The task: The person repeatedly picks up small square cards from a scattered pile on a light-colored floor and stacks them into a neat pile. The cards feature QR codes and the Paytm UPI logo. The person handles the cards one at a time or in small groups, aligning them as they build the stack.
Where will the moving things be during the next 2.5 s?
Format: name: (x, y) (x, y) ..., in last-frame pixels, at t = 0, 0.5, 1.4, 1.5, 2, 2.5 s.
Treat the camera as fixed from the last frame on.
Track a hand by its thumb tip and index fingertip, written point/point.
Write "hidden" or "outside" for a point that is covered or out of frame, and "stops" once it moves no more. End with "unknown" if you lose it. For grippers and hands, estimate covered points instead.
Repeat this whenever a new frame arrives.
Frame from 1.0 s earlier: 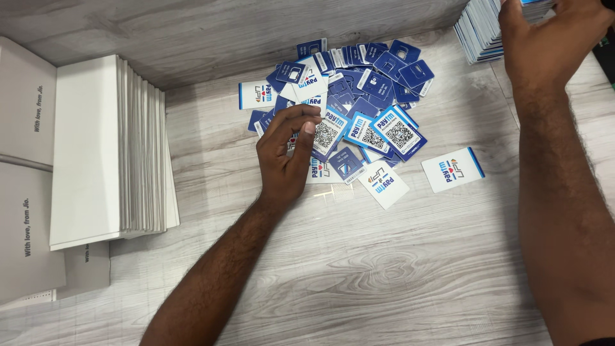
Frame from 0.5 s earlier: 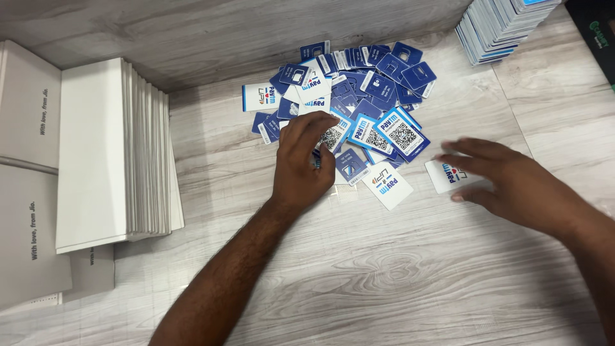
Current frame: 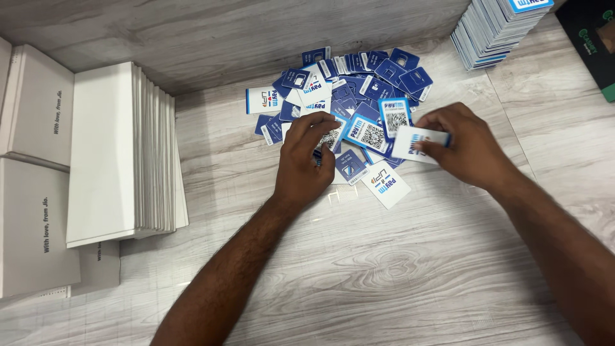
white Paytm UPI card: (421, 144) (377, 151) (376, 160) (377, 160) (381, 154) (371, 157)
blue-bordered Paytm QR card: (396, 117) (362, 131) (358, 143) (357, 143) (350, 153) (340, 154)
blue-bordered Paytm QR card: (368, 135) (370, 152) (374, 181) stops
left hand: (326, 148)/(338, 125) (347, 157)/(346, 127) (347, 170)/(346, 112) (349, 171)/(345, 112) (359, 171)/(356, 131) (306, 128)/(311, 125)
right hand: (415, 151)/(421, 126) (369, 161)/(365, 130) (360, 179)/(376, 116) (361, 179)/(376, 112) (362, 164)/(373, 115) (363, 163)/(361, 145)

